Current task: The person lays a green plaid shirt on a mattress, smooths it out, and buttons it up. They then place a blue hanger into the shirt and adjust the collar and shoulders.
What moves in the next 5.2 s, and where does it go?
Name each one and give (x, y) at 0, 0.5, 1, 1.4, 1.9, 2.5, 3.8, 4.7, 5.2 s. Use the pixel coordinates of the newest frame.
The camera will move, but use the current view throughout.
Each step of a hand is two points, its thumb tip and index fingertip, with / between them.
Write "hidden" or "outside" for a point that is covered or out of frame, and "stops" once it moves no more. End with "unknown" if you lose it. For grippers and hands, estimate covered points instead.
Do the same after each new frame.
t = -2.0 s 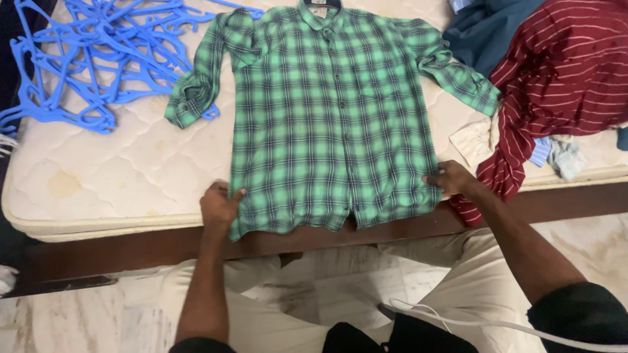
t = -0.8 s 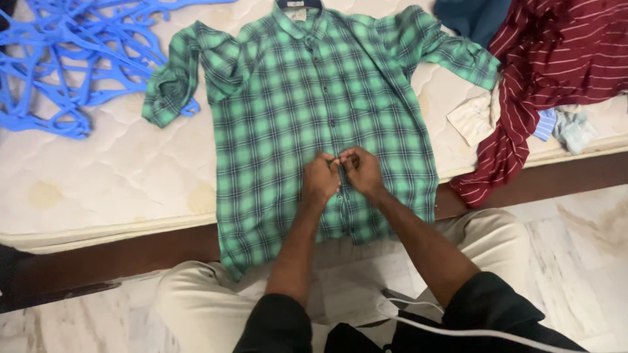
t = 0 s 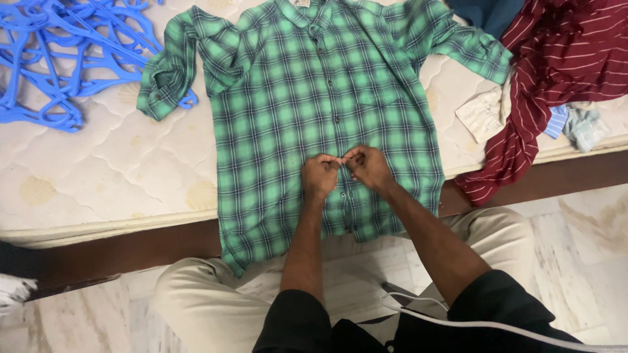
green plaid shirt: (326, 124) (325, 124) (325, 125) (326, 124) (325, 124) (325, 125) (324, 127) (323, 142) (326, 140)
left hand: (340, 160)/(339, 163) (338, 161)/(339, 161) (339, 160)/(338, 162) (339, 160)/(338, 161) (340, 160)/(339, 160) (342, 163)/(340, 154) (231, 172)/(201, 175) (258, 185)/(238, 197) (341, 149)/(338, 149)
right hand: (346, 161)/(346, 159) (345, 161)/(347, 162) (344, 161)/(347, 161) (345, 161)/(347, 160) (345, 160)/(346, 159) (347, 157)/(346, 159) (413, 147)/(448, 129) (395, 156)/(416, 141) (349, 149)/(346, 148)

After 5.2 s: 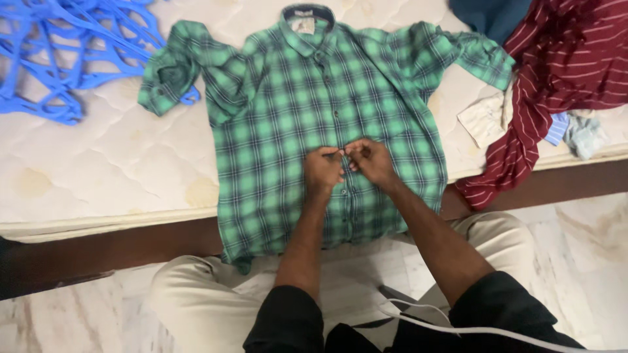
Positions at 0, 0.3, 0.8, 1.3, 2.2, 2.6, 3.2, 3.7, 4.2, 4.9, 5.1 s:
green plaid shirt: (327, 143) (327, 145) (327, 146) (326, 146) (325, 148) (327, 145) (325, 145) (326, 146) (328, 150) (318, 129) (315, 115)
left hand: (341, 152)/(339, 152) (340, 156)/(340, 157) (339, 157)/(342, 159) (339, 157)/(339, 158) (338, 159)/(340, 158) (334, 164)/(339, 152) (342, 161)/(339, 152) (332, 160)/(326, 158) (305, 178)/(285, 164) (176, 115)/(141, 84) (185, 98)/(147, 78)
right hand: (350, 153)/(347, 151) (348, 156)/(346, 154) (346, 160)/(347, 158) (345, 160)/(349, 159) (344, 156)/(346, 159) (341, 153)/(348, 158) (346, 154)/(348, 157) (349, 154)/(351, 155) (369, 168)/(370, 146) (448, 70)/(461, 15) (435, 54)/(456, 2)

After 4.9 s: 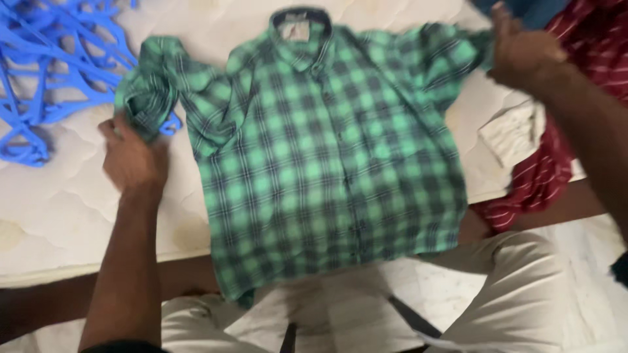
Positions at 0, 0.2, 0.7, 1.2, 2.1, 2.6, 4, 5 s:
green plaid shirt: (329, 157) (325, 138) (344, 143) (341, 153) (335, 171) (332, 181) (333, 168) (329, 166)
left hand: (164, 146)/(117, 116) (171, 124)/(125, 106) (82, 137)/(62, 139) (205, 185)/(187, 181) (239, 233)/(222, 235) (279, 257)/(247, 245) (337, 150)/(323, 147) (330, 161)/(330, 162)
right hand: (484, 73)/(507, 3) (469, 53)/outside (498, 49)/(499, 34) (482, 89)/(478, 100) (442, 167)/(470, 150) (409, 210)/(430, 189) (346, 150)/(343, 147) (335, 166)/(338, 162)

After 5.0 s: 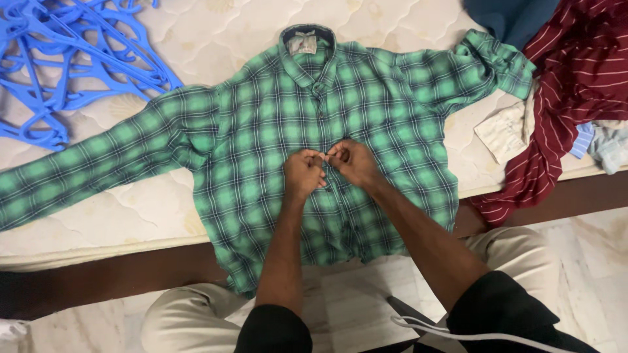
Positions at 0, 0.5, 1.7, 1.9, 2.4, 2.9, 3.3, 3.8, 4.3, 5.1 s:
left hand: (323, 155)/(323, 157) (324, 155)/(323, 157) (330, 160)/(329, 154) (331, 152)/(326, 154) (325, 119)/(317, 119) (320, 126)/(318, 126) (321, 127)/(320, 127) (321, 128)/(320, 128) (323, 127)/(321, 125) (318, 127)/(314, 130)
right hand: (327, 160)/(331, 157) (332, 159)/(333, 157) (337, 148)/(337, 156) (340, 140)/(343, 145) (334, 121)/(333, 121) (327, 129)/(328, 123) (326, 131)/(330, 128) (329, 129)/(331, 129) (329, 130)/(330, 128) (325, 94)/(326, 93)

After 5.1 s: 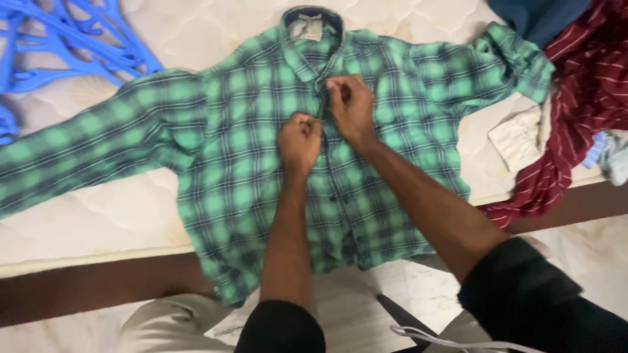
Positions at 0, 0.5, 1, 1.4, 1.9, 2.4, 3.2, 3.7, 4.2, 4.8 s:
green plaid shirt: (324, 159) (328, 155) (326, 157) (328, 162) (329, 160) (328, 159) (328, 156) (321, 144) stops
left hand: (319, 119)/(315, 123) (318, 92)/(307, 80) (320, 81)/(313, 72) (320, 85)/(320, 85) (320, 88)/(320, 87) (321, 85)/(319, 84) (325, 95)/(310, 68) (320, 129)/(310, 101) (331, 195)/(314, 180) (299, 183)/(299, 180)
right hand: (329, 84)/(330, 82) (328, 84)/(329, 81) (328, 86)/(328, 79) (326, 92)/(328, 86) (325, 94)/(330, 92) (327, 91)/(329, 91) (339, 79)/(340, 86) (332, 113)/(347, 93) (330, 189)/(352, 157) (334, 199)/(354, 172)

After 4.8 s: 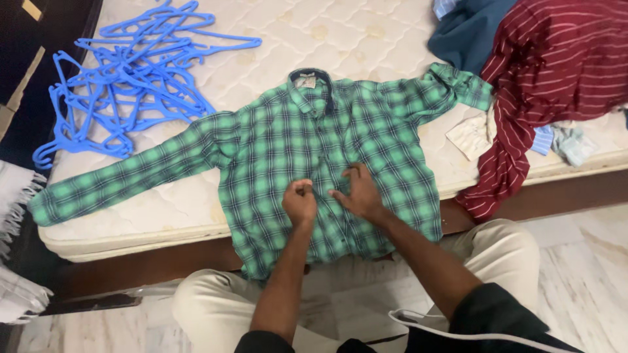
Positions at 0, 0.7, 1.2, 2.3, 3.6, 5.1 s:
left hand: (309, 183)/(309, 182) (224, 194)/(208, 193) (252, 211)/(240, 218) (323, 160)/(304, 137) (311, 119)/(280, 97) (233, 114)/(225, 111)
right hand: (333, 191)/(347, 172) (421, 143)/(438, 141) (411, 183)/(419, 182) (338, 179)/(331, 137) (337, 136)/(352, 102) (313, 192)/(319, 151)

